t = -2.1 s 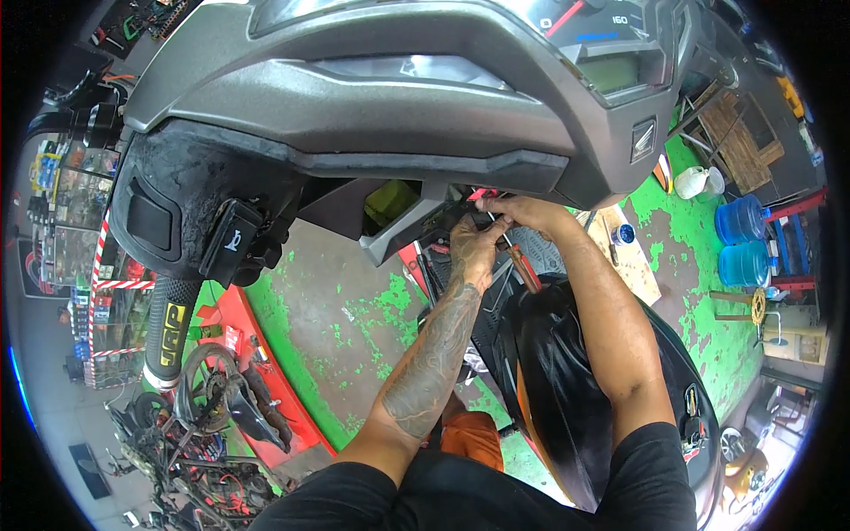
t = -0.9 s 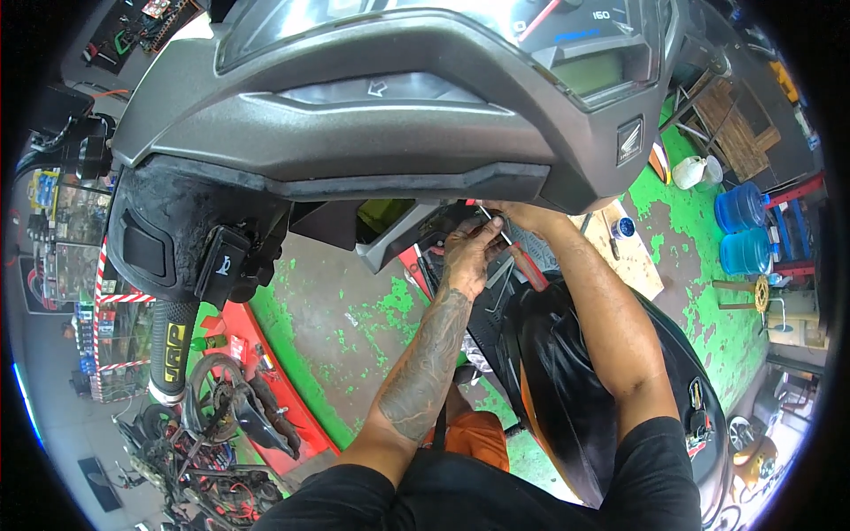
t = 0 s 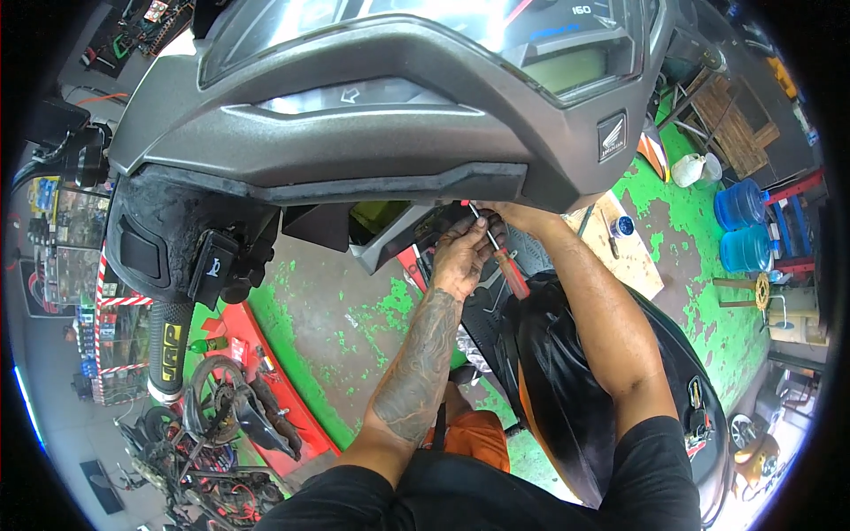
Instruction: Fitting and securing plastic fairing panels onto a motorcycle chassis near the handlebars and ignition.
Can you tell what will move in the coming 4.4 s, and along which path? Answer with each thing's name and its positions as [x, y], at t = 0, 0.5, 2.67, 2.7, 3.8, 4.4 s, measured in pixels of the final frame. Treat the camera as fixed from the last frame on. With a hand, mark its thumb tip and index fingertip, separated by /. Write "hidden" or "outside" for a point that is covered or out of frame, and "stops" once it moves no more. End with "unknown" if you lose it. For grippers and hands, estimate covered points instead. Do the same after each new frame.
red-handled screwdriver: [499, 251] [507, 251] [457, 262] [457, 260] [454, 258] [484, 262]
left hand: [481, 219]/[486, 214] [491, 222]/[485, 216] [466, 246]/[467, 249] [468, 244]/[467, 249] [464, 225]/[466, 231] [482, 234]/[478, 226]
right hand: [472, 196]/[479, 182] [477, 196]/[477, 185] [478, 198]/[470, 202] stops

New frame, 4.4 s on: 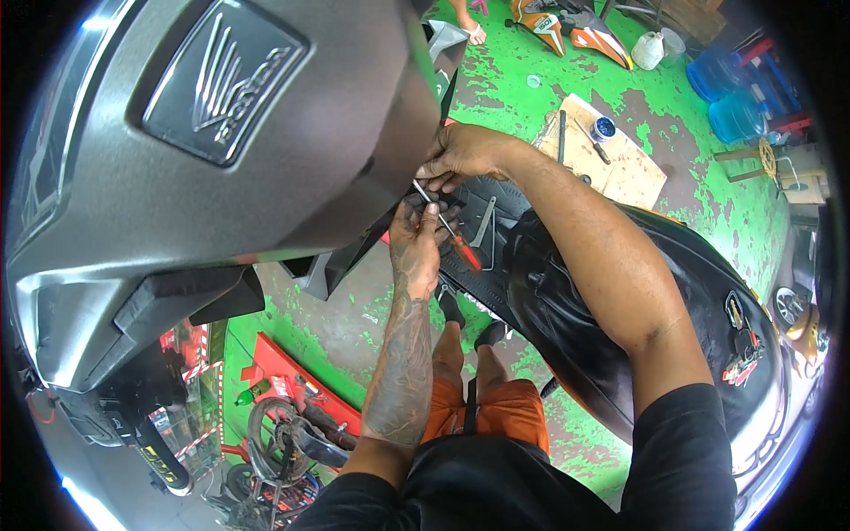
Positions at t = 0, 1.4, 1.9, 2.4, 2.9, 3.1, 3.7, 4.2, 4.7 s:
red-handled screwdriver: [450, 231] [450, 213] [460, 205] stops
left hand: [435, 204]/[429, 195] [423, 186]/[422, 178] [420, 180]/[423, 171] [417, 176]/[420, 170] [414, 173]/[415, 166] [419, 170]/[419, 166] [406, 175]/[418, 168] [413, 176]/[429, 163] [421, 179]/[424, 169]
right hand: [412, 172]/[412, 173] [402, 158]/[402, 161] [404, 160]/[406, 160] [402, 160]/[408, 162] [402, 161]/[412, 164] [416, 176]/[435, 173] [446, 201]/[457, 198] [451, 218]/[452, 209] [461, 221]/[464, 209]

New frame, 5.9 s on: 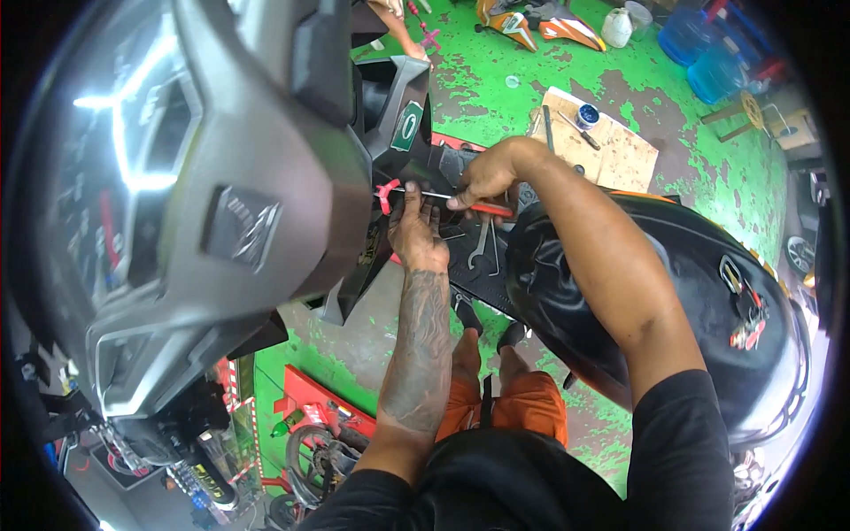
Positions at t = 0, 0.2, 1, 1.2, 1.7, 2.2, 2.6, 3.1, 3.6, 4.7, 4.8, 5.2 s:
red-handled screwdriver: [454, 199] [459, 195] [450, 199] [458, 196] [459, 198] [445, 200] [458, 210] [451, 222] [453, 220] [458, 214] stops
left hand: [408, 184]/[409, 186] [411, 180]/[413, 181] [422, 185]/[427, 176] [421, 181]/[429, 176] [418, 180]/[426, 177] [415, 184]/[424, 178] [427, 194]/[439, 192] [414, 201]/[429, 197] [412, 200]/[428, 193] [401, 196]/[417, 188] stops
right hand: [444, 209]/[479, 216] [444, 199]/[475, 205] [446, 197]/[477, 215] [446, 196]/[480, 206] [443, 202]/[476, 211] [435, 198]/[478, 225] [445, 220]/[474, 222] [442, 232]/[467, 228] [449, 233]/[467, 222] [444, 217]/[470, 218] [445, 218]/[471, 221] [445, 208]/[477, 242]

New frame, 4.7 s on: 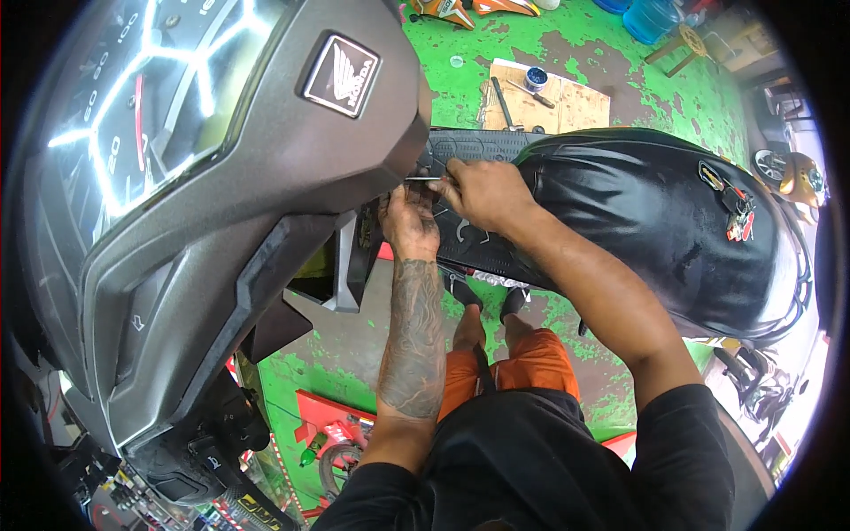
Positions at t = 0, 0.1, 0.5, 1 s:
left hand: [385, 175]/[397, 166] [385, 175]/[398, 166] [386, 173]/[397, 166] [361, 190]/[390, 182]
right hand: [433, 184]/[456, 183] [433, 185]/[457, 185] [431, 177]/[468, 205] [430, 188]/[457, 189]

